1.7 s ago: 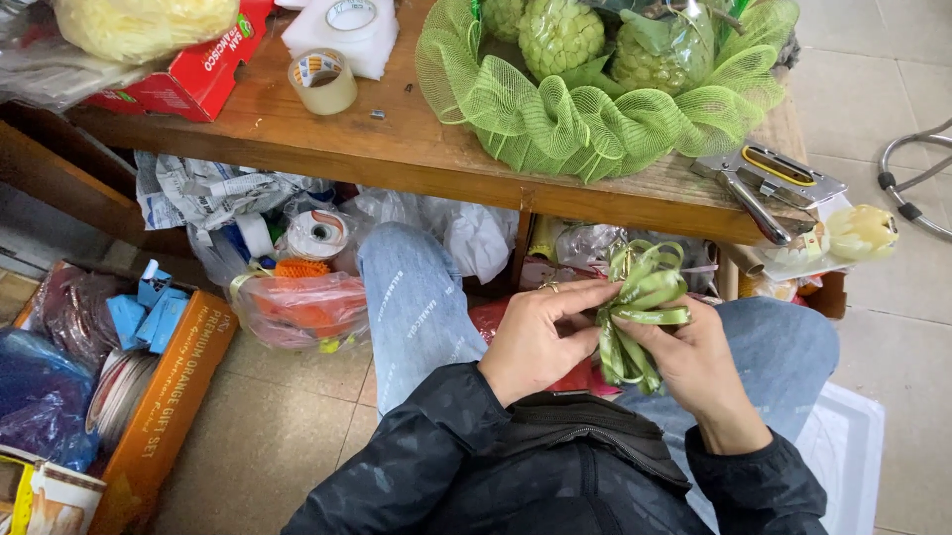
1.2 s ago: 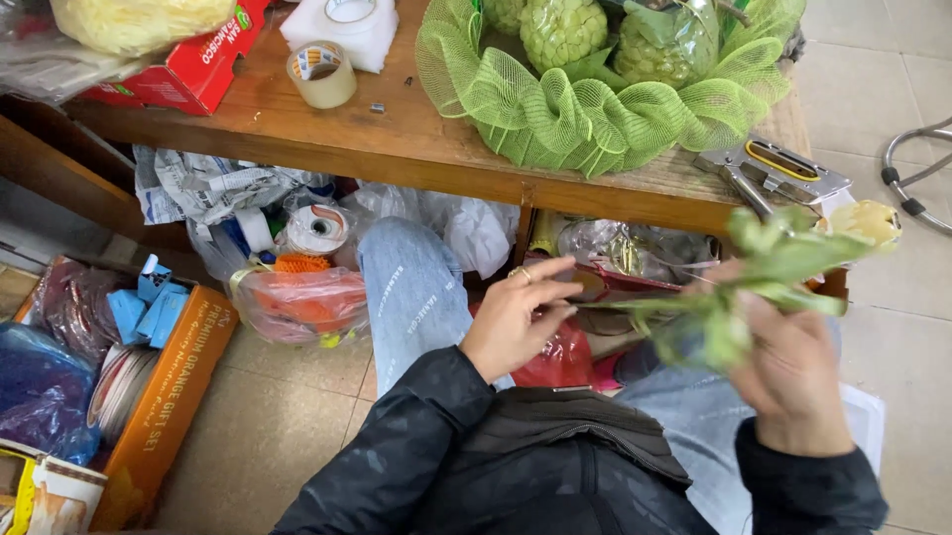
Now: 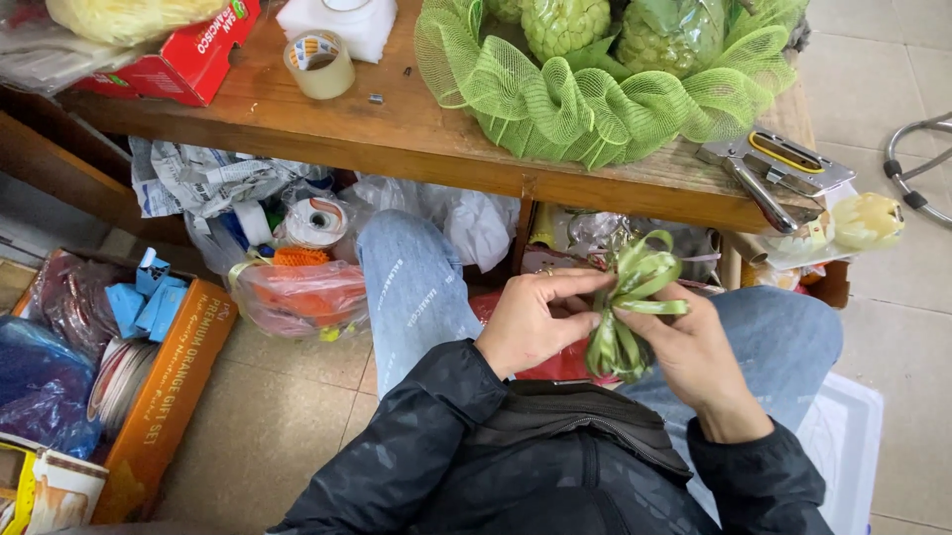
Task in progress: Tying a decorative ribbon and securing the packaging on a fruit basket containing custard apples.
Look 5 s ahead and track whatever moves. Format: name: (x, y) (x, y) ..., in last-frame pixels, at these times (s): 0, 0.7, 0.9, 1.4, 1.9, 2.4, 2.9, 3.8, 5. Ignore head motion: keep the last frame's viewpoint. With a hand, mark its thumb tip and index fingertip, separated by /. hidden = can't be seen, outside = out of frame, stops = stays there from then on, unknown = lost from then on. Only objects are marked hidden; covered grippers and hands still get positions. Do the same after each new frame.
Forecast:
green ribbon bow: (628, 308) (622, 301) (617, 298) (610, 282) (545, 268) (524, 270) (566, 256) (522, 257) (517, 258)
gold twist tie: hidden hidden hidden hidden hidden hidden (633, 284) hidden (554, 235)
left hand: (598, 319)/(612, 278) (612, 300)/(603, 292) (599, 301)/(593, 292) (584, 300)/(582, 288) (542, 279)/(542, 275) (521, 264)/(524, 266) (570, 254)/(567, 260) (525, 255)/(527, 257) (515, 258)/(518, 259)
right hand: (615, 306)/(613, 283) (610, 304)/(615, 277) (604, 298)/(607, 283) (596, 289)/(602, 290) (569, 264)/(570, 264) (648, 238)/(660, 212) (644, 259)/(646, 251) (621, 260)/(622, 263) (615, 280)/(623, 290)

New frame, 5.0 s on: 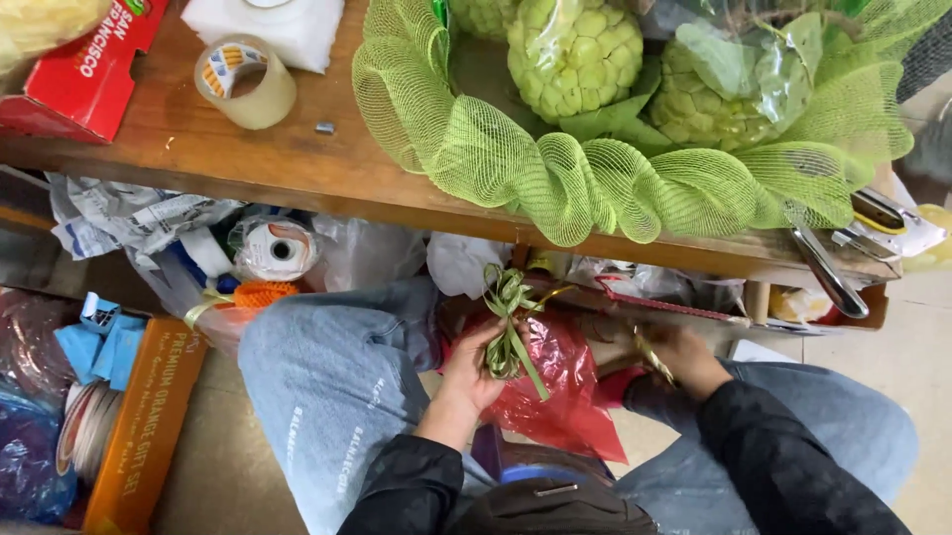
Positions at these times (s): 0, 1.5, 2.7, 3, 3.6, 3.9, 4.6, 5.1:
green ribbon bow: (509, 321) (498, 323) (491, 330) (484, 331) (497, 348) (520, 356) (530, 359) (528, 357)
gold twist tie: (553, 293) hidden (539, 308) (537, 305) (523, 350) (550, 357) (564, 360) (545, 358)
left hand: (506, 322)/(511, 321) (490, 326)/(501, 318) (482, 332)/(492, 323) (477, 335)/(487, 329) (497, 350)/(502, 348) (516, 357)/(515, 347) (527, 362)/(521, 351) (529, 360)/(520, 355)
right hand: (625, 338)/(633, 345) outside/(917, 506) outside outside (578, 336)/(578, 327) (576, 366)/(579, 364) (561, 365)/(556, 354) (560, 362)/(557, 360)

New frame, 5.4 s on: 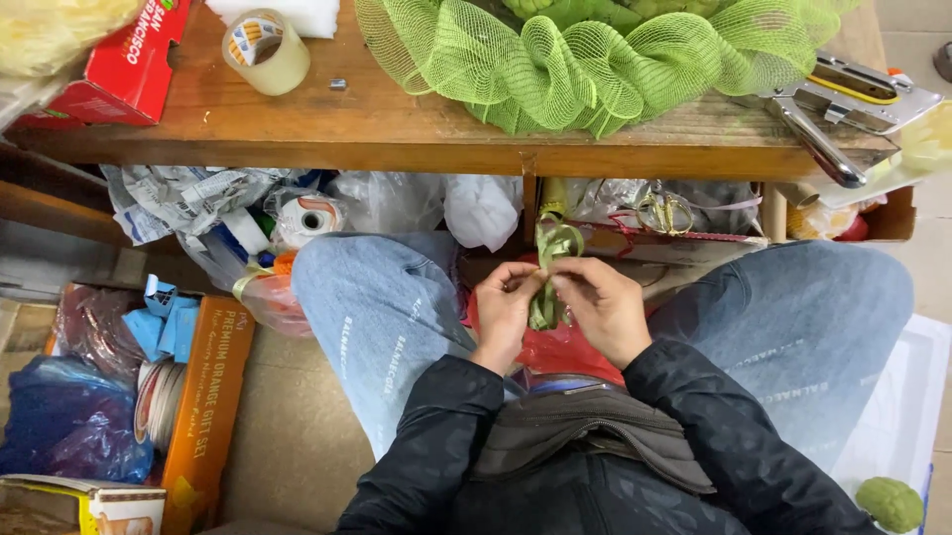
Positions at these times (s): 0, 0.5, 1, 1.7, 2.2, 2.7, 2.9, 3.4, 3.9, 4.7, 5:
green ribbon bow: (550, 270) (554, 271) (559, 286) (551, 297) (565, 297) (570, 299) (568, 302) (577, 308) (577, 294) (577, 294) (575, 262)
gold twist tie: (544, 273) (555, 268) (565, 263) (561, 268) (571, 277) (573, 281) (572, 282) (577, 289) (576, 285) (585, 277) (588, 274)
left hand: (547, 274)/(538, 268) (544, 280)/(547, 259) (556, 275)/(559, 263) (552, 275)/(551, 266) (570, 287)/(566, 266) (578, 293)/(569, 273) (579, 291)/(571, 273) (574, 297)/(569, 282) (577, 296)/(570, 279) (582, 297)/(578, 287) (563, 281)/(566, 275)
right hand: (557, 276)/(554, 263) (551, 280)/(542, 276) (583, 265)/(574, 264) (558, 287)/(555, 278) (576, 280)/(577, 279) (577, 276)/(574, 273) (576, 271)/(573, 268) (583, 268)/(580, 264) (584, 267)/(581, 262) (575, 278)/(569, 277) (586, 268)/(590, 274)

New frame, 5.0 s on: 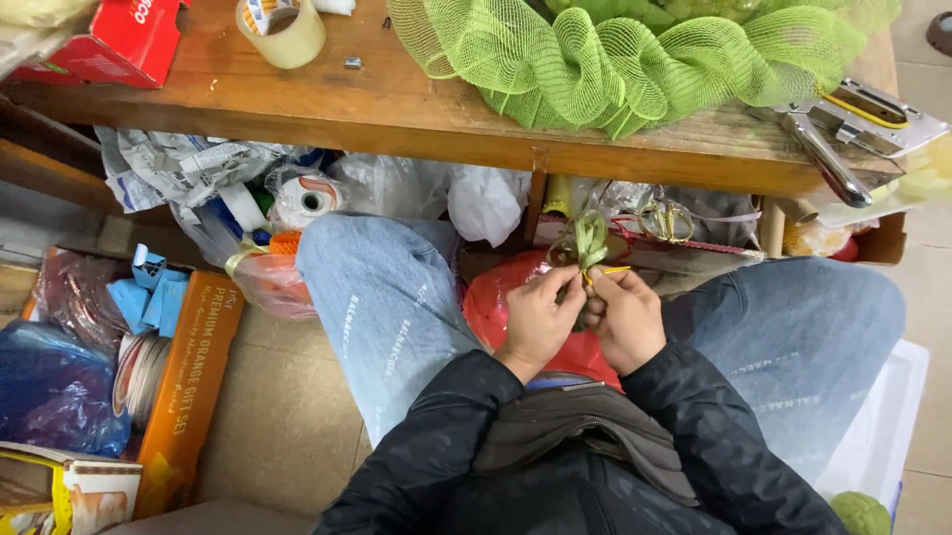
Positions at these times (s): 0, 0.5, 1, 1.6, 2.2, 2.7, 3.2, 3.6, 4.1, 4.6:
green ribbon bow: (586, 260) (584, 274) (600, 308) (591, 291) (598, 288) (606, 282) (610, 297) (590, 293) stops
gold twist tie: (598, 273) (599, 273) (621, 315) (589, 291) (598, 288) (609, 300) (621, 312) (604, 299) (593, 292) (600, 293)
left hand: (573, 279)/(576, 273) (573, 281)/(575, 273) (600, 308)/(605, 298) (585, 298)/(587, 287) (590, 296)/(589, 289) (588, 297)/(595, 289) (598, 303)/(603, 293) (587, 296)/(587, 287) stops
right hand: (596, 267)/(599, 274) (641, 260)/(633, 243) (611, 260)/(618, 227) (599, 300)/(596, 291) (613, 299)/(607, 291) (607, 291)/(610, 293) (624, 276)/(626, 275) (636, 274)/(636, 256) (602, 299)/(603, 295) (616, 306)/(607, 296)

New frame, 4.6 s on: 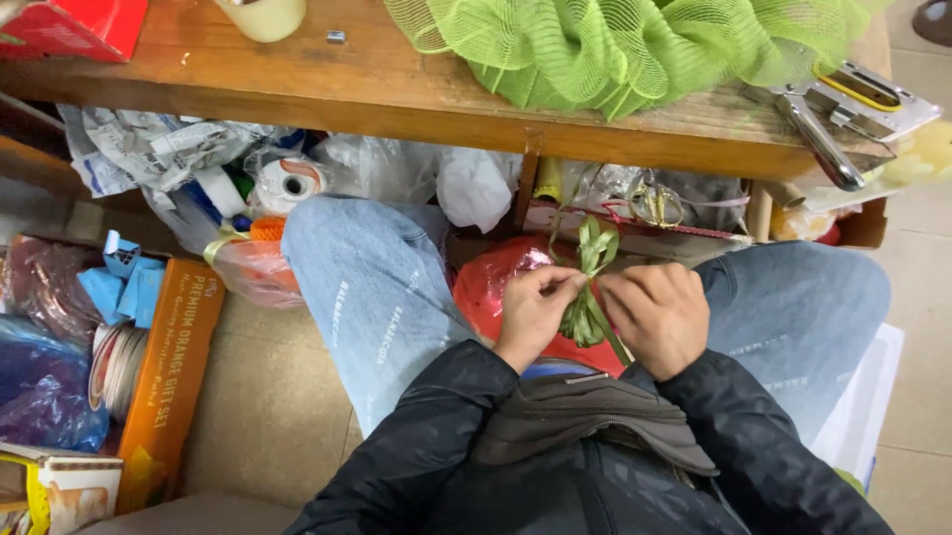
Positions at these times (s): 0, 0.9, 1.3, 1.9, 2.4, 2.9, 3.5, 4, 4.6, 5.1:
green ribbon bow: (589, 279) (588, 280) (577, 270) (557, 283) (560, 277) (560, 275) (560, 263) (572, 265) (599, 287) (595, 275)
gold twist tie: (592, 278) (589, 281) hidden hidden hidden hidden (565, 264) hidden hidden hidden
left hand: (583, 282)/(585, 277) (585, 292)/(582, 274) (565, 289)/(568, 276) (558, 284)/(551, 275) (562, 277)/(554, 270) (562, 276)/(556, 269) (561, 263)/(553, 256) (579, 261)/(570, 267) (600, 289)/(556, 250) (608, 289)/(579, 264)
right hand: (609, 291)/(600, 282) (612, 282)/(610, 271) (605, 287)/(603, 280) (770, 231)/(773, 230) (760, 227)/(762, 234) (759, 227)/(757, 237) (631, 256)/(637, 243) (585, 269)/(580, 257) (608, 270)/(608, 256) (617, 249)/(611, 246)

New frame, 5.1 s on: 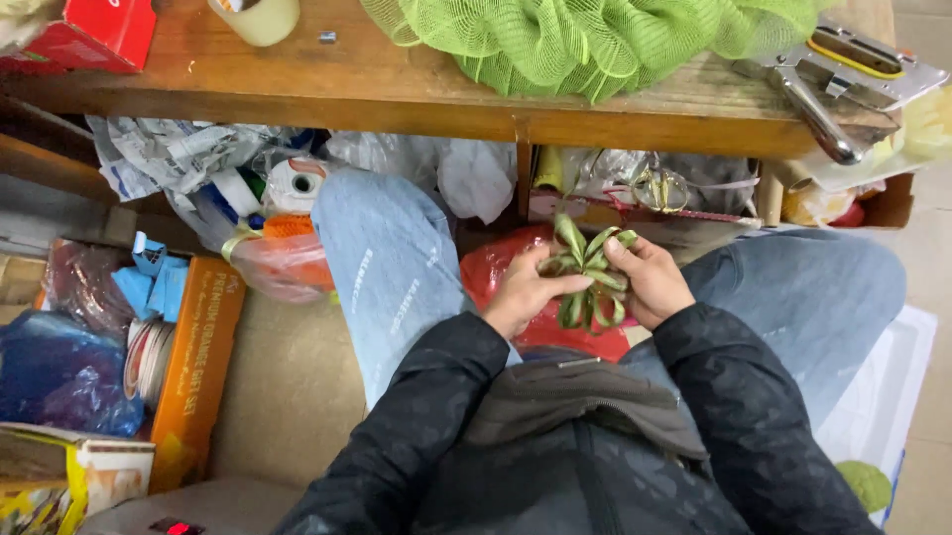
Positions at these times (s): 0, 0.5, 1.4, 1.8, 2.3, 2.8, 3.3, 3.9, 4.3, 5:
green ribbon bow: (586, 273) (573, 273) (590, 281) (596, 278) (595, 279) (593, 286) (601, 284) (585, 288) (566, 266) (494, 182)
metal staple gun: (836, 82) (836, 82) (836, 82) (836, 82) (836, 82) (836, 82) (836, 82) (836, 82) (836, 82) (775, 158)
left hand: (596, 287)/(570, 263) (580, 279)/(563, 265) (571, 285)/(563, 274) (587, 285)/(567, 263) (600, 303)/(585, 273) (583, 297)/(578, 276) (583, 324)/(581, 298) (578, 293)/(569, 271) (559, 273)/(549, 256) (485, 208)/(471, 196)
right hand: (609, 247)/(605, 245) (597, 269)/(602, 250) (585, 271)/(593, 273) (599, 266)/(608, 274) (585, 270)/(600, 270) (587, 283)/(598, 283) (591, 285)/(598, 291) (590, 266)/(596, 261) (697, 207)/(706, 184) (803, 212)/(813, 161)

